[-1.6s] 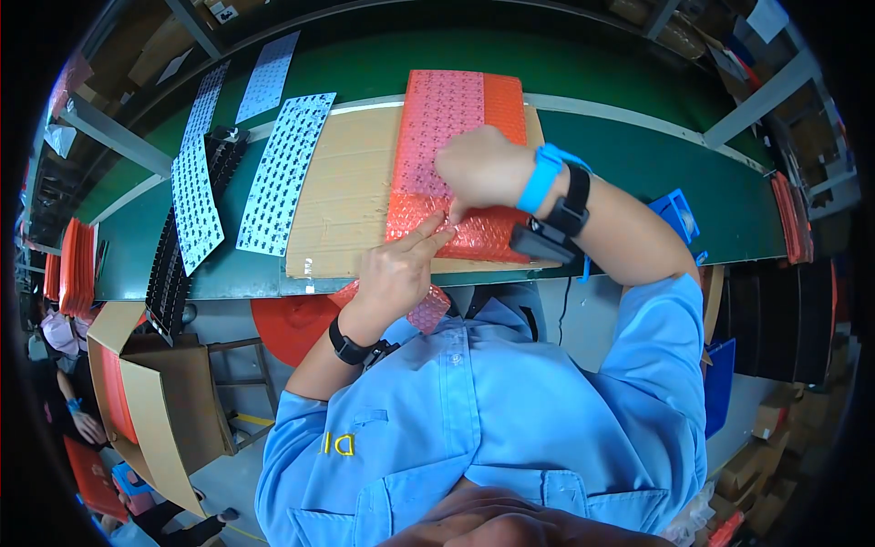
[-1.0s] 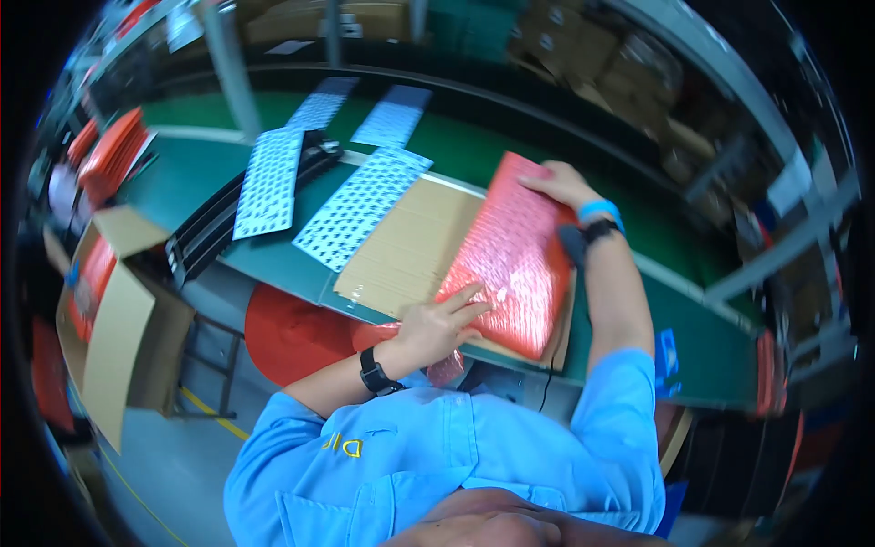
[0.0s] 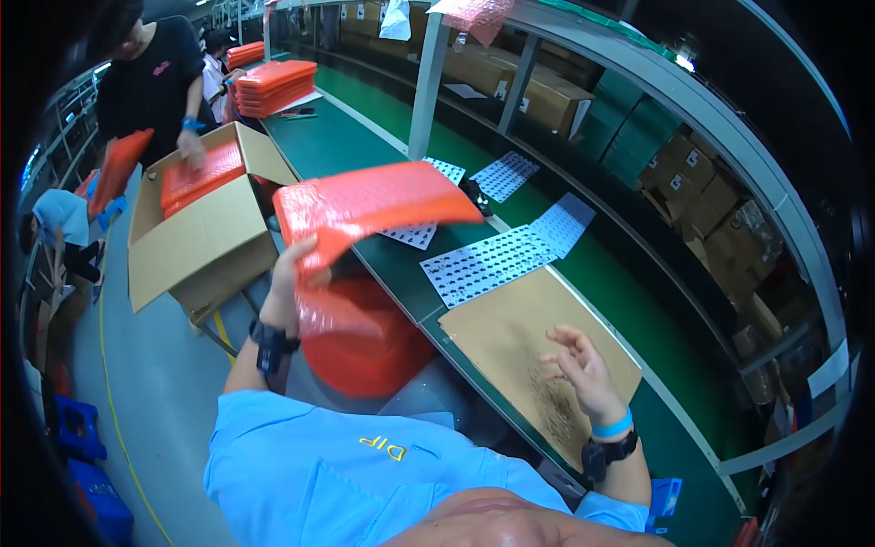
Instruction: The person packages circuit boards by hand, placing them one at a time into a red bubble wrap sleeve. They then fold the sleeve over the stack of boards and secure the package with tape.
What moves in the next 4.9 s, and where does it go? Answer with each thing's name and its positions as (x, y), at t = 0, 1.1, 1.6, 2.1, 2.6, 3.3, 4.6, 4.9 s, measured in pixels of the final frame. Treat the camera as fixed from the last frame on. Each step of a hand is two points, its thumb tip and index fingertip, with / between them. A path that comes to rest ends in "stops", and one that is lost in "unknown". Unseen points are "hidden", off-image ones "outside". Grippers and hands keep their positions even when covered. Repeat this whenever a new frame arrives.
red bubble-wrapped package of boards: (369, 205) (335, 145) stops
red bubble wrap sheet: (332, 315) (495, 406) (528, 389) (534, 389) (538, 379) (554, 392) (547, 383) (540, 384)
white keyboard circuit board: (503, 176) (503, 176) (503, 176) (503, 176) (503, 176) (503, 176) (624, 264) (655, 298)
white keyboard circuit board: (562, 224) (562, 224) (562, 224) (562, 224) (562, 224) (669, 300) (650, 418) (650, 418)
left hand: (316, 240)/(328, 242) (441, 364)/(468, 347) (333, 326)/(320, 316) (349, 375)/(358, 371) (583, 289)/(594, 271) (631, 321)/(623, 279) (599, 278)/(585, 235) (604, 313)/(603, 277)
right hand: (563, 350)/(559, 328) (561, 430)/(528, 405) (685, 364)/(681, 356) (626, 399)/(622, 394) (530, 406)/(559, 381) (531, 405)/(558, 382) (530, 407)/(557, 382) (537, 405)/(562, 384)

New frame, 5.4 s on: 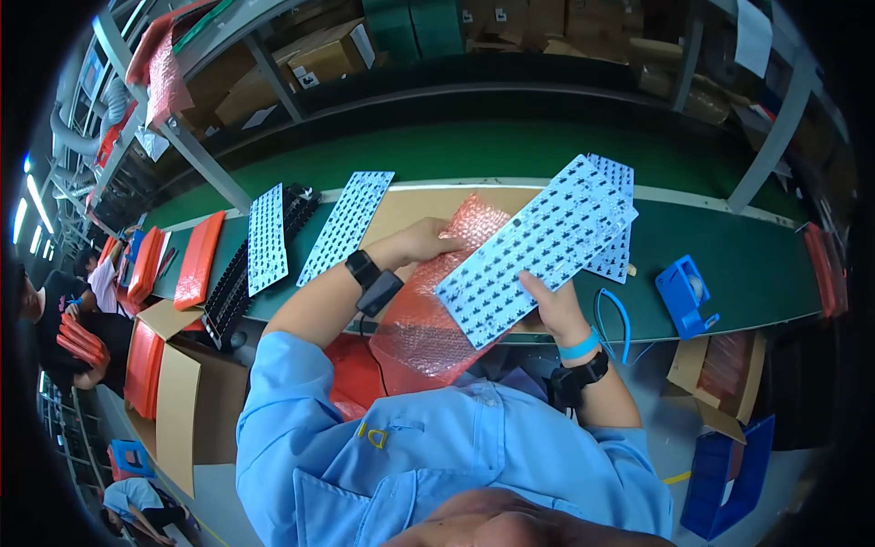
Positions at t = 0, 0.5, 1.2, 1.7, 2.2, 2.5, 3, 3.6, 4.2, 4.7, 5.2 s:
red bubble wrap sheet: (431, 308) (390, 281) (545, 214) (554, 219) (498, 308) (499, 300) (443, 335) (382, 267) (462, 286) (461, 280) (474, 272)
white keyboard circuit board: (536, 249) (463, 246) (466, 237) (469, 238) (455, 237) (445, 241) (445, 210) (529, 38) (475, 236) (474, 237) (468, 241)
left hand: (461, 232)/(458, 231) (410, 185)/(441, 196) (413, 175)/(452, 171) (423, 209)/(453, 184) (398, 223)/(427, 183) (378, 225)/(407, 182) (383, 240)/(406, 170) (338, 309)/(342, 310) (423, 362)/(429, 356) (407, 364)/(404, 355) (423, 323)/(426, 305)
right hand: (522, 276)/(530, 248) (448, 319)/(441, 291) (448, 312)/(439, 284) (450, 319)/(446, 296) (491, 153)/(513, 112) (475, 196)/(517, 170) (439, 145)/(425, 124) outside (459, 303)/(456, 276) (456, 312)/(454, 294) (536, 225)/(546, 225)

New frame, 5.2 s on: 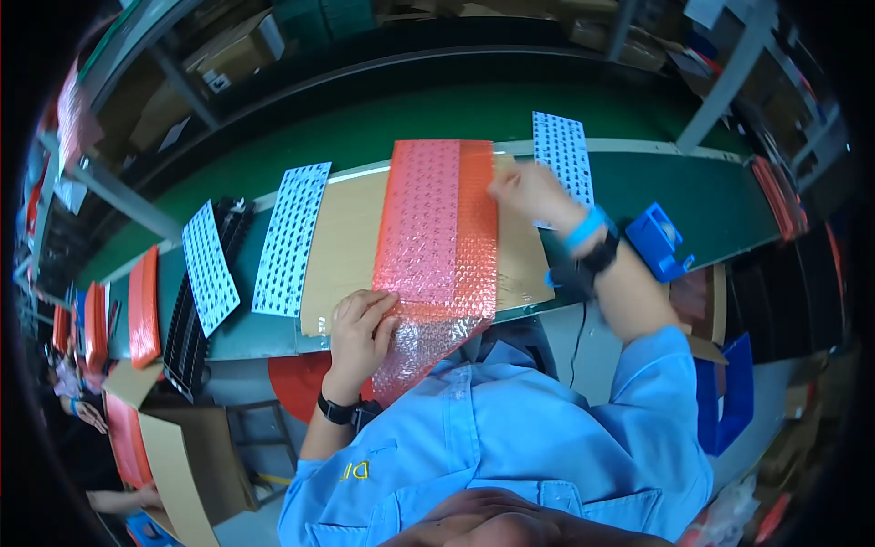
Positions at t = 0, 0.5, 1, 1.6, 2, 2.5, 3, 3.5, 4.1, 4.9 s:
red bubble wrap sheet: (437, 253) (439, 251) (438, 252) (436, 259) (427, 308) (459, 298) (465, 300) (463, 301) (382, 286) (411, 287)
white keyboard circuit board: (562, 164) (572, 172) (573, 171) (548, 137) (425, 209) (421, 219) (429, 222) (432, 197) (510, 40) (414, 236)
left hand: (395, 319)/(395, 299) (395, 299)/(392, 293) (395, 299)/(391, 294) (396, 297)/(393, 291) (397, 296)/(384, 273) (401, 295)/(382, 267) (401, 297)/(392, 282) (393, 290)/(380, 269) (343, 381)/(342, 380) (379, 388)/(384, 378)
right hand: (494, 193)/(503, 191) (565, 166)/(586, 154) (573, 165)/(592, 156) (550, 112)/(556, 107) (402, 166)/(411, 162) (418, 158)/(439, 127) (428, 158)/(450, 130) (429, 109)/(429, 105) outside (397, 318)/(400, 284)

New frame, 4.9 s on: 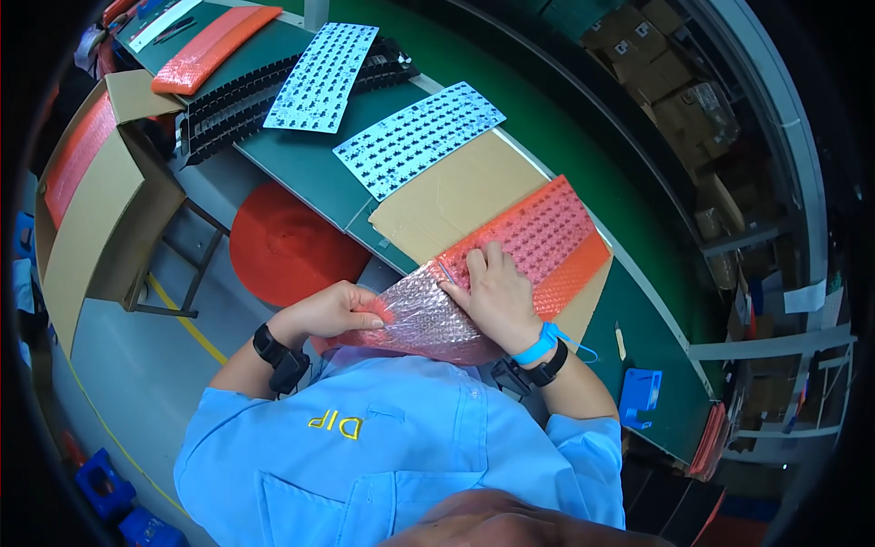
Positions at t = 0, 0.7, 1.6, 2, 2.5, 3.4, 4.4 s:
red bubble wrap sheet: (485, 273) (511, 268) (508, 315) (515, 318) (516, 317) (491, 285) (464, 281)
white keyboard circuit board: (418, 138) (440, 134) (511, 247) (512, 250) (514, 248) (653, 291) (540, 239)
left hand: (378, 324)/(386, 318) (409, 180)/(394, 116) (444, 291)/(451, 247) (445, 288)/(450, 247) (443, 285)/(452, 248) (359, 295)/(356, 284) (290, 349)/(294, 349)
right hand: (449, 285)/(478, 263) (452, 282)/(473, 255) (580, 209)/(578, 203) (576, 208)/(575, 202) (567, 203)/(572, 207) (749, 328)/(766, 284) (461, 259)/(490, 240)

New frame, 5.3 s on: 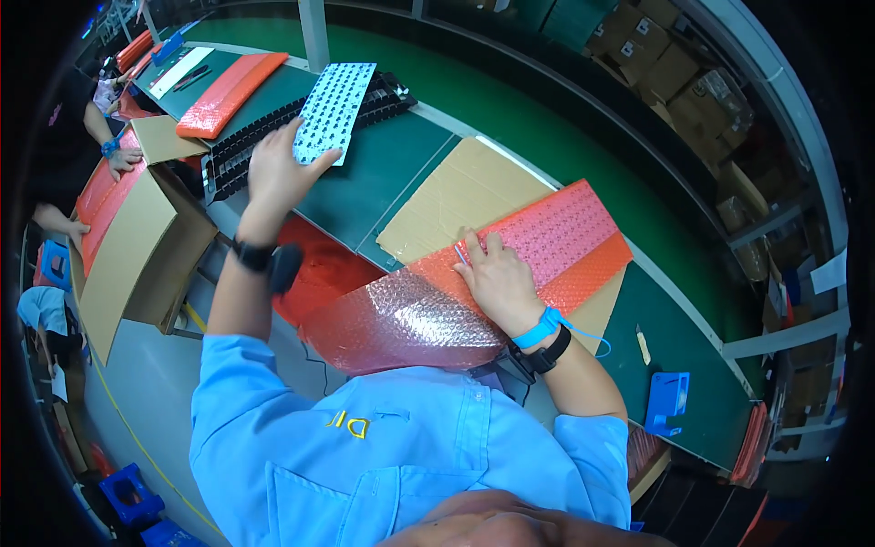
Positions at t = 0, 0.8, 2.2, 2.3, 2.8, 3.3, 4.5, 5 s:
red bubble wrap sheet: (472, 280) (516, 314) (506, 323) (512, 325) (490, 291) (480, 295) (500, 257) (489, 262)
white keyboard circuit board: (332, 114) (507, 226) (536, 244) (544, 239) (532, 315) (514, 315) (636, 177) (655, 177)
left hand: (332, 158)/(303, 134) (367, 277)/(437, 252) (458, 262)/(460, 233) (460, 260)/(464, 231) (401, 278)/(394, 256) (406, 277)/(398, 258) (371, 300)/(368, 293) (290, 278)/(296, 280)
right hand: (460, 266)/(471, 229) (603, 197)/(635, 167) (589, 206)/(595, 208) (603, 199)/(606, 194) (616, 347)/(649, 324) (586, 354)/(613, 323) (682, 185)/(692, 165) (693, 171)/(700, 160)

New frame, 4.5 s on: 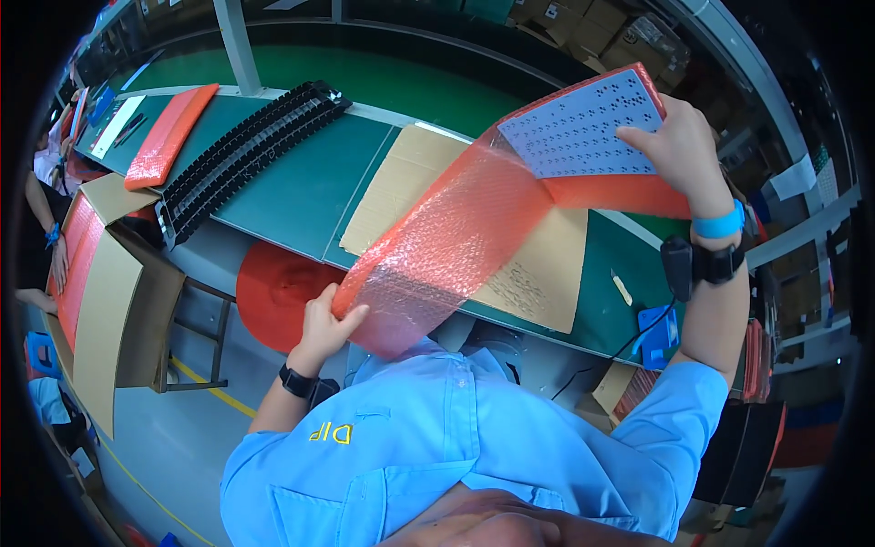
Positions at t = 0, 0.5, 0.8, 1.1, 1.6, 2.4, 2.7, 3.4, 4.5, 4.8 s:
red bubble wrap sheet: (465, 232) (455, 239) (466, 247) (439, 277) (441, 264) (473, 238) (474, 231) (477, 281) (483, 286) (483, 286)
white keyboard circuit board: (581, 130) (601, 127) (605, 138) (505, 203) (485, 206) (471, 220) (467, 210) hidden hidden hidden
left hand: (349, 304)/(344, 297) (267, 301)/(273, 301) (300, 322)/(306, 322) (300, 347)/(309, 333) (304, 358)/(311, 347) (398, 246)/(393, 217) (401, 246)/(390, 220) (378, 292)/(356, 275) (383, 310)/(352, 286) (384, 310)/(351, 284)
right hand: (627, 129)/(634, 108) (636, 114)/(641, 103) (634, 122)/(641, 111) (437, 233)/(445, 201) (412, 266)/(424, 224) (466, 179)/(473, 172) (511, 139)/(523, 149) (562, 287)/(594, 260) (566, 301)/(573, 293) (566, 303)/(572, 291)

